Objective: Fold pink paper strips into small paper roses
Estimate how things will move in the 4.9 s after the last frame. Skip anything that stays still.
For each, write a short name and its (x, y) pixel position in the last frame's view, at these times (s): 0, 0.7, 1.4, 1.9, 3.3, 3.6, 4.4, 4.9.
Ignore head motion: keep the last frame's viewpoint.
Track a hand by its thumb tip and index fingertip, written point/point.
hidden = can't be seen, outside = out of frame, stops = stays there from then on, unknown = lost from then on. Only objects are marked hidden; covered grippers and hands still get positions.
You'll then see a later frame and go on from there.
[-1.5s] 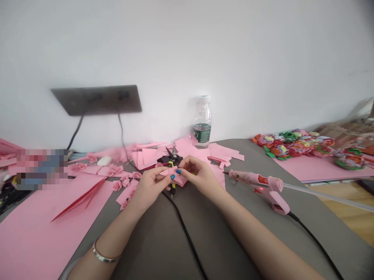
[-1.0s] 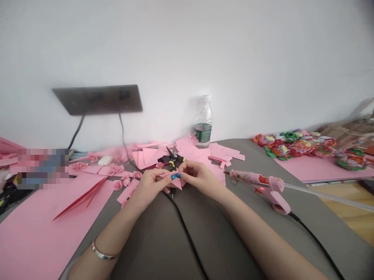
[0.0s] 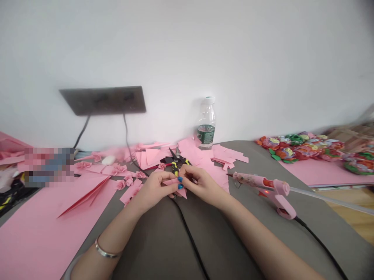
small folded pink paper piece: (179, 187) (175, 176) (177, 174) (178, 169) (178, 172) (176, 172) stops
left hand: (183, 185)/(183, 188) (181, 175)/(184, 181) (179, 173)/(188, 172) (178, 171)/(187, 173) (182, 172)/(186, 181) (179, 171)/(183, 177) (178, 171)/(180, 171) (181, 176)/(176, 176)
right hand: (178, 177)/(185, 184) (179, 171)/(180, 173) (180, 170)/(181, 169) (183, 173)/(179, 168) (185, 171)/(181, 171) (183, 170)/(176, 173) (183, 168)/(180, 166) (181, 170)/(182, 176)

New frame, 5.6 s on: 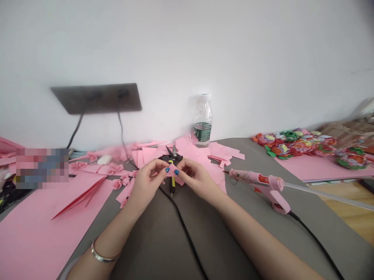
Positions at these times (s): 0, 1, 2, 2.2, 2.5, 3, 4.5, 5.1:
left hand: (170, 168)/(170, 169) (167, 168)/(170, 165) (165, 170)/(170, 166) (163, 170)/(170, 165) (163, 170)/(170, 165) (163, 170)/(174, 164) (171, 167)/(168, 175) (174, 171)/(174, 176)
right hand: (174, 170)/(179, 177) (172, 170)/(180, 179) (172, 177)/(168, 176) (172, 179)/(166, 175) (172, 180)/(164, 173) (174, 169)/(171, 171) (175, 168)/(174, 170) (174, 168)/(178, 177)

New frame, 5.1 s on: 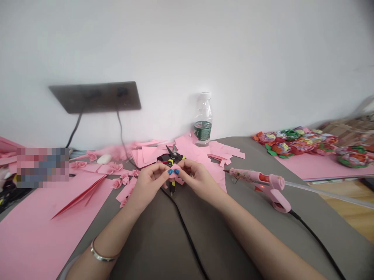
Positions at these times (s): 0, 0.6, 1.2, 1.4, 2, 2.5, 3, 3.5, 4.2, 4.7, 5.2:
left hand: (174, 170)/(174, 175) (177, 174)/(175, 179) (172, 166)/(177, 168) (171, 166)/(176, 173) (173, 168)/(177, 170) (175, 172)/(176, 172) (174, 169)/(176, 171) (173, 168)/(177, 168) (174, 170)/(175, 170) (173, 168)/(177, 169) (176, 170)/(175, 173)
right hand: (174, 167)/(177, 176) (175, 167)/(174, 171) (175, 170)/(173, 169) (175, 170)/(174, 171) (181, 168)/(179, 174) (179, 170)/(180, 173) (179, 169)/(179, 172) (180, 170)/(179, 174) (178, 170)/(179, 172) (173, 169)/(178, 173) (176, 169)/(179, 178)

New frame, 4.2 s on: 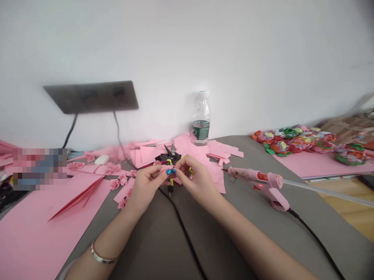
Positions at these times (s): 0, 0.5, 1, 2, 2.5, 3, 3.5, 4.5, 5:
left hand: (172, 170)/(173, 170) (171, 168)/(175, 169) (173, 170)/(173, 173) (169, 171)/(170, 168) (164, 169)/(166, 170) (166, 168)/(161, 163) (167, 167)/(166, 165) (171, 168)/(171, 163) (173, 170)/(172, 173)

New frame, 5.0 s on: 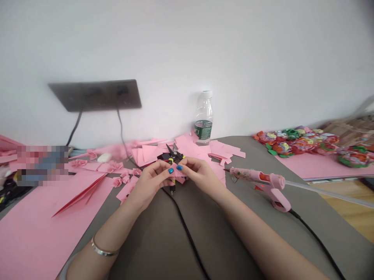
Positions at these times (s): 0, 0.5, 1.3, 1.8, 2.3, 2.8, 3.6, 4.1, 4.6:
left hand: (176, 169)/(174, 171) (174, 167)/(174, 171) (176, 169)/(179, 171) (175, 169)/(180, 166) (177, 171)/(180, 169) (178, 172)/(178, 174) (168, 160)/(174, 165) (177, 172)/(175, 174) (176, 169)/(178, 169)
right hand: (177, 165)/(181, 173) (180, 165)/(180, 168) (175, 173)/(175, 177) (180, 168)/(179, 172) (177, 168)/(182, 167) (177, 168)/(179, 174) (178, 164)/(178, 166) (182, 162)/(176, 162) (182, 168)/(178, 172)

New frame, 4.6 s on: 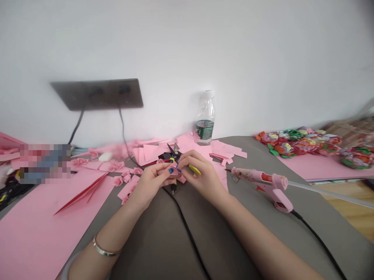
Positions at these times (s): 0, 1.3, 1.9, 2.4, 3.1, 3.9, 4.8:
left hand: (177, 168)/(179, 168) (173, 166)/(175, 167) (173, 167)/(176, 169) (176, 169)/(174, 173) (171, 162)/(171, 168) (176, 168)/(177, 166) (180, 172)/(178, 171)
right hand: (184, 167)/(179, 172) (179, 166)/(181, 174) (177, 169)/(178, 176) (180, 169)/(179, 174) (177, 171)/(172, 171) (179, 166)/(181, 167) (176, 166)/(178, 171)

